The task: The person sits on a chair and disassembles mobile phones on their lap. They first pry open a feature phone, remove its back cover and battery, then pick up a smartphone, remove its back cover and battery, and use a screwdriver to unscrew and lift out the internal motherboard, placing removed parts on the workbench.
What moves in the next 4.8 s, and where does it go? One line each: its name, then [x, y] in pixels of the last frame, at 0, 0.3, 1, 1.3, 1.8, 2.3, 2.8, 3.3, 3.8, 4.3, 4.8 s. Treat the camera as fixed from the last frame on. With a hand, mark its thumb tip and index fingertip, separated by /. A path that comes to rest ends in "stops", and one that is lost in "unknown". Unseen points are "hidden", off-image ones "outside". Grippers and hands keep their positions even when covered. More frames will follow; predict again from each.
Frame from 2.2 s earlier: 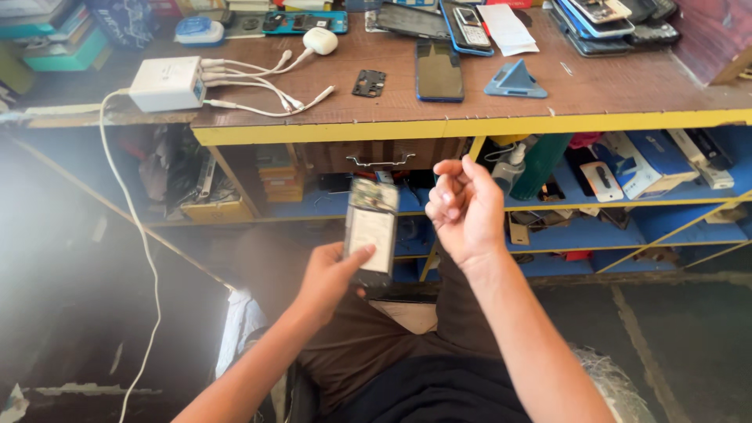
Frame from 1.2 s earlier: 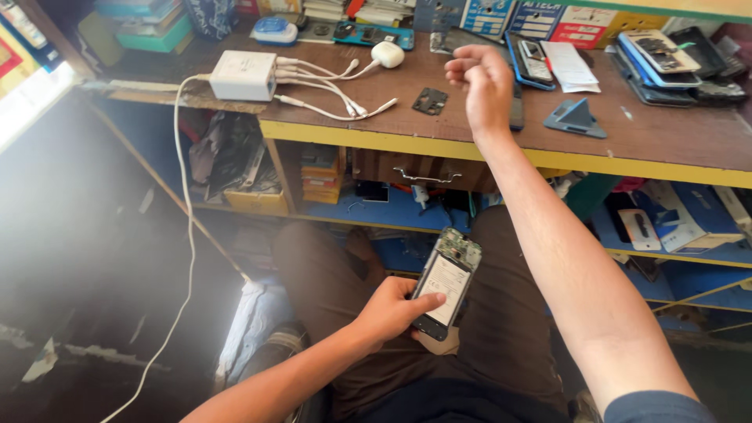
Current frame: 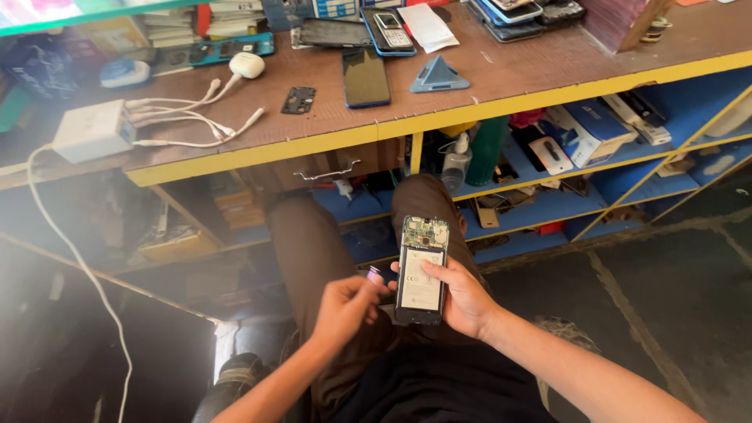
opened smartphone with exposed board and battery: [422, 270] [440, 276] [461, 332] [469, 361] [446, 377] [431, 386] [428, 383] [428, 376] [428, 371] [452, 372] [451, 387]
small purple screwdriver: [375, 277] [344, 258] [339, 278] [367, 306] [396, 328] [392, 334] [393, 324] [379, 309] [368, 309] [336, 283] [357, 297]
tiny black phone camera module: hidden hidden [458, 292] [467, 322] [437, 334] [422, 345] [416, 338] [413, 331] [405, 331] [367, 304] [385, 326]
left hand: [376, 280]/[386, 294] [350, 263]/[360, 272] [363, 289]/[362, 280] [397, 337]/[394, 316] [409, 356]/[413, 331] [398, 355]/[405, 327] [403, 355]/[403, 329] [397, 339]/[400, 319] [398, 341]/[393, 328] [357, 310]/[355, 308] [379, 333]/[375, 328]
right hand: [424, 261]/[404, 254] [445, 267]/[421, 250] [476, 348]/[434, 304] [474, 385]/[442, 333] [452, 403]/[438, 324] outside/[417, 339] [434, 420]/[413, 336] [439, 402]/[411, 334] [438, 394]/[409, 334] [469, 402]/[426, 339] outside/[426, 352]

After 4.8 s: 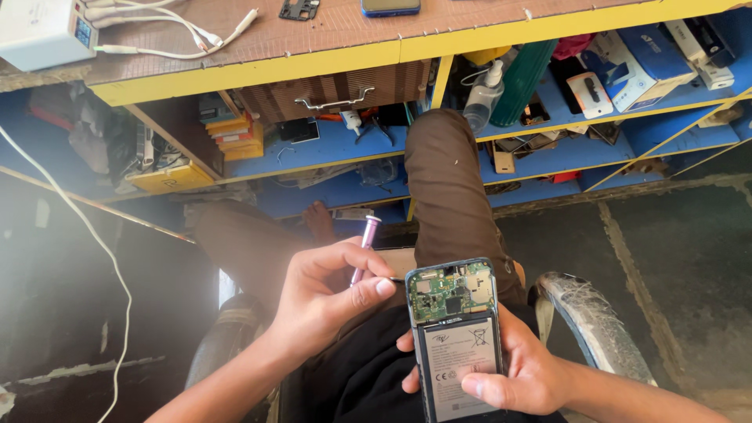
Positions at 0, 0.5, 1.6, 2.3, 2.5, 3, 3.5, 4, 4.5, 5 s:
opened smartphone with exposed board and battery: [459, 343] [459, 344] [455, 362] [448, 360] [449, 359] [453, 346] [469, 337] [472, 339] [461, 323] [445, 330]
small purple screwdriver: [365, 247] [369, 251] [365, 261] [361, 260] [361, 259] [366, 257] [376, 253] [373, 252] [356, 242] [402, 272]
tiny black phone camera module: [395, 280] [404, 282] [402, 296] [397, 295] [398, 294] [404, 288] [416, 284] [414, 279] [396, 267] hidden
left hand: [388, 287]/[384, 280] [396, 293]/[391, 286] [393, 306]/[390, 298] [388, 304]/[383, 297] [387, 303]/[383, 296] [394, 299]/[392, 293] [403, 291]/[403, 285] [402, 289]/[399, 282] [391, 277]/[386, 271] [421, 311]/[412, 304]
right hand: [476, 381]/[436, 306] [474, 380]/[434, 305] [469, 398]/[421, 316] [461, 398]/[417, 315] [459, 396]/[415, 314] [466, 382]/[421, 311] [482, 374]/[436, 309] [488, 371]/[437, 303] [490, 321]/[438, 281] [453, 302]/[424, 297]

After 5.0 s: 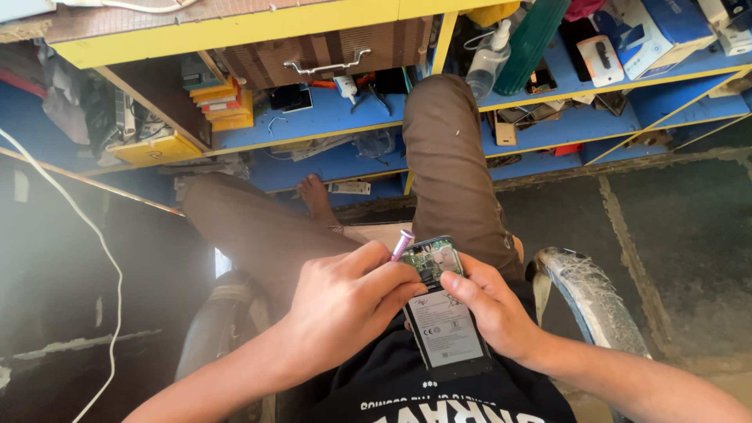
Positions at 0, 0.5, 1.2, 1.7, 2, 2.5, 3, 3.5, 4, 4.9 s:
opened smartphone with exposed board and battery: [442, 307] [441, 306] [443, 294] [443, 293] [441, 292] [433, 294] [423, 293] [423, 290] [418, 289] [413, 287]
small purple screwdriver: [399, 249] [394, 250] [371, 227] [375, 231] [382, 232] [381, 234] [381, 233] [381, 232] stops
left hand: [418, 289]/[409, 281] [419, 286]/[409, 272] [414, 263]/[404, 218] [416, 264]/[408, 223] [422, 274]/[411, 221] [417, 260]/[412, 223] [411, 259]/[411, 225] [413, 271]/[407, 215] [407, 260]/[409, 227] [404, 250]/[409, 228]
right hand: [451, 279]/[421, 274] [438, 277]/[422, 274] [438, 262]/[441, 209] [441, 257]/[440, 208] [438, 259]/[442, 208] [435, 263]/[433, 210] [430, 263]/[426, 214] [429, 261]/[423, 210] [423, 256]/[415, 216] [419, 251]/[410, 216]

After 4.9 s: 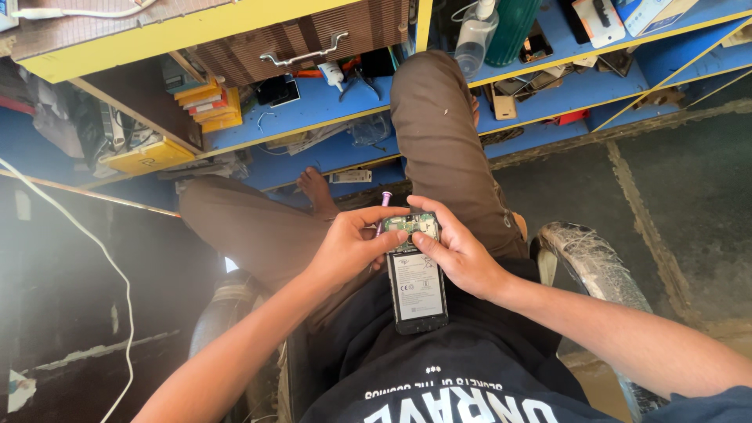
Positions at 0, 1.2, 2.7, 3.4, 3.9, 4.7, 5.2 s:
left hand: [403, 236]/[407, 214] [401, 241]/[407, 221] [394, 239]/[391, 213] [397, 243]/[395, 213] [395, 244]/[396, 214] [391, 239]/[392, 218] [393, 245]/[394, 222]

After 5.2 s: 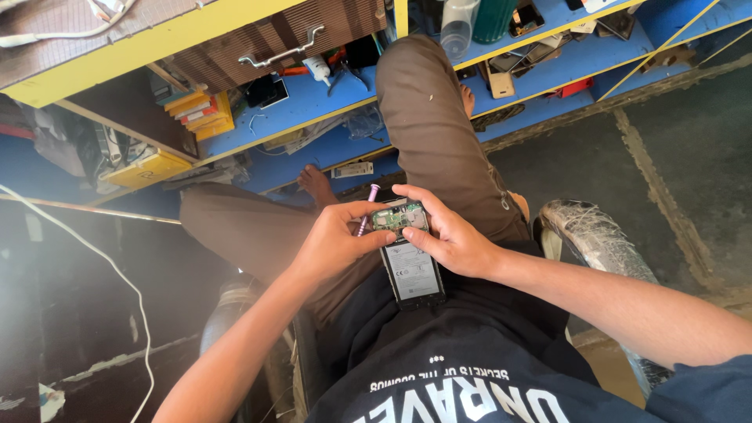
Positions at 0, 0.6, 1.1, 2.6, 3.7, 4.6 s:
opened smartphone with exposed board and battery: [410, 255] [410, 255] [409, 252] [429, 239] [428, 241] [420, 250]
small purple screwdriver: [367, 210] [365, 209] [369, 208] [392, 193] [390, 193] [383, 201]
left hand: [392, 237]/[392, 214] [393, 240]/[390, 211] [391, 234]/[390, 213] [416, 222]/[411, 203] [415, 222]/[410, 202] [401, 224]/[405, 208]
right hand: [406, 234]/[394, 190] [405, 233]/[393, 190] [407, 233]/[391, 189] [427, 213]/[415, 178] [424, 215]/[414, 176] [418, 221]/[406, 185]

